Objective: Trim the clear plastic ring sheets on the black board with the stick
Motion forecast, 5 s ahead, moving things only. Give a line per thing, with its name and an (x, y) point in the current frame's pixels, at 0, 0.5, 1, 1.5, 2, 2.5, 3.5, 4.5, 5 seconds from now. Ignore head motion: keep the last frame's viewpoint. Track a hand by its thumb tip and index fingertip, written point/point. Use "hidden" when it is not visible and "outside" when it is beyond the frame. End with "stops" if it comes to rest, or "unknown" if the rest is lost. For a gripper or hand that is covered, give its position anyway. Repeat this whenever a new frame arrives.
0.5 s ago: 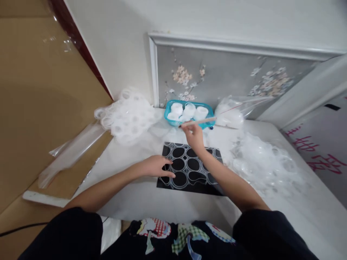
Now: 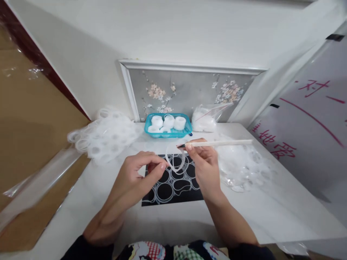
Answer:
white stick with black blade tip: (214, 144) (206, 140) (198, 140) (186, 150) (209, 145) (201, 143) (218, 143) (210, 163) (208, 168)
bunch of thin white plastic rings: (175, 160) (180, 152) (172, 153) (160, 158) (170, 143) (167, 149) (173, 150) (169, 156) (164, 155)
left hand: (164, 164)/(167, 169) (175, 147)/(178, 159) (173, 142)/(172, 152) (163, 139)/(163, 150) (169, 159)/(162, 172) (166, 157)/(161, 169) (167, 170)/(170, 176) (162, 148)/(168, 145) (159, 142)/(162, 142)
right hand: (186, 145)/(184, 147) (189, 144)/(190, 146) (180, 148)/(180, 151) (169, 167)/(168, 171) (210, 145)/(205, 150) (192, 157)/(190, 158) (218, 138)/(205, 145) (184, 187)/(180, 177) (178, 188)/(171, 181)

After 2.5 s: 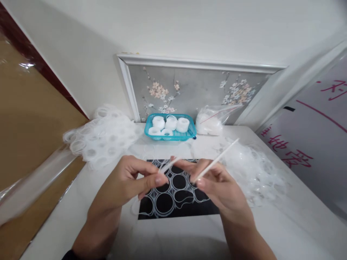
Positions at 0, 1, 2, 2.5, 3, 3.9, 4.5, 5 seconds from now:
white stick with black blade tip: (215, 162) (239, 165) (229, 196) (225, 201) (220, 201) (229, 203) (234, 230) (242, 221)
bunch of thin white plastic rings: (169, 165) (176, 167) (171, 177) (165, 176) (162, 171) (162, 167) (160, 161) (141, 157)
left hand: (167, 175)/(161, 190) (168, 192)/(172, 197) (163, 163)/(171, 159) (159, 158)/(163, 157) (168, 165)/(167, 152) (167, 167)/(164, 146) (172, 170)/(160, 140) (152, 158)/(136, 134)
right hand: (202, 182)/(199, 181) (239, 158)/(220, 165) (191, 225)/(186, 217) (183, 224)/(174, 218) (172, 211)/(165, 210) (179, 220)/(171, 217) (176, 210)/(163, 211) (189, 205)/(183, 200)

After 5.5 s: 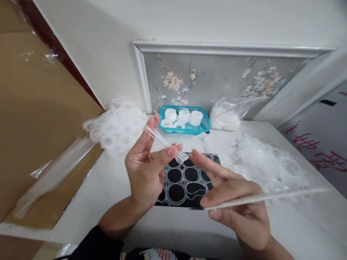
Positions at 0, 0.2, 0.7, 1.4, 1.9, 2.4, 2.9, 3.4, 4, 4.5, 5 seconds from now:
white stick with black blade tip: (258, 199) (238, 191) (243, 184) (262, 182) (258, 179) (278, 190) (268, 179) (328, 166) outside outside outside
bunch of thin white plastic rings: (165, 143) (167, 144) (169, 141) (194, 170) (206, 170) (212, 179) (208, 171) (163, 131) (169, 128) (169, 113) (178, 120)
left hand: (177, 147)/(156, 122) (180, 150)/(155, 123) (182, 146)/(160, 121) (206, 183)/(199, 141) (211, 189)/(222, 169) (210, 191)/(239, 182) (209, 185)/(226, 166) (166, 134)/(167, 113) (171, 130)/(172, 126) (176, 112)/(176, 111) (182, 121)/(181, 118)
right hand: (205, 213)/(204, 204) (226, 227)/(225, 206) (251, 214)/(243, 211) (255, 209)/(246, 200) (210, 203)/(210, 193) (213, 206)/(215, 195) (211, 200)/(210, 189) (252, 157)/(255, 153) (299, 152)/(310, 149) (322, 151)/(338, 149) (335, 149)/outside

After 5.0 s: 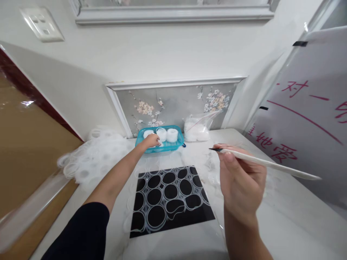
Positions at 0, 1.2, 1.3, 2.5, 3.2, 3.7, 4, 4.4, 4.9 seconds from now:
white stick with black blade tip: (265, 163) (251, 210) (214, 218) hidden (169, 175) (160, 182) (161, 182) (162, 194) (169, 203)
clear plastic ring sheet: (167, 196) (165, 198) (163, 199) (133, 241) (172, 195) stops
left hand: (162, 142)/(161, 139) (211, 199)/(208, 192) (212, 180)/(207, 178) (61, 173)/(64, 171) (150, 191)/(150, 178) (153, 210)/(152, 183) (153, 210)/(152, 184) (153, 211)/(151, 181) (150, 218)/(153, 188)
right hand: (225, 153)/(225, 150) (219, 208)/(217, 206) (196, 218)/(194, 216) unknown

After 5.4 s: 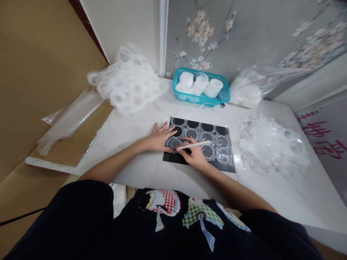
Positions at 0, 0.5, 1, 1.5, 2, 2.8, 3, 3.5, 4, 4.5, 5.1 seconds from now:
white stick with black blade tip: (194, 145) (202, 125) (210, 135) (242, 115) (219, 138) (260, 135) (243, 143) (243, 144) (288, 130) (257, 145) (257, 145)
left hand: (174, 153)/(177, 131) (174, 153)/(177, 124) (187, 146)/(186, 124) (187, 147)/(189, 124) (206, 147)/(204, 127) (206, 149)/(206, 125) (218, 145)/(215, 125) (221, 150)/(220, 129) (220, 151)/(218, 128) (232, 148)/(230, 130) (231, 151)/(230, 130)
right hand: (177, 149)/(175, 149) (191, 130)/(188, 130) (194, 136)/(192, 139) (218, 121)/(212, 121) (209, 139)/(205, 139) (239, 128)/(233, 128) (227, 140)/(223, 142) (225, 143)/(221, 142) (264, 127)/(257, 125) (239, 142)/(234, 141) (238, 143)/(234, 142)

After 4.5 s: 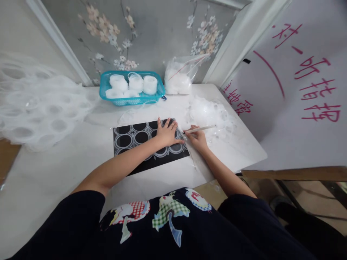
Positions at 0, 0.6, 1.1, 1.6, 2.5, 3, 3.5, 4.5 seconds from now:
white stick with black blade tip: (199, 129) (198, 130) (221, 103) (206, 146) (207, 139) (191, 148) (184, 148) (177, 152)
left hand: (184, 139)/(178, 123) (184, 141)/(178, 123) (182, 142)/(176, 123) (185, 148)/(181, 128) (180, 148)/(181, 127) (171, 149)/(177, 133) (171, 151)/(178, 137) (156, 158)/(163, 139)
right hand: (186, 132)/(183, 132) (186, 133)/(183, 134) (208, 108)/(206, 107) (191, 146)/(187, 147) (195, 134)/(191, 136) (176, 149)/(174, 152) (184, 144)/(180, 143) (162, 155)/(159, 155)

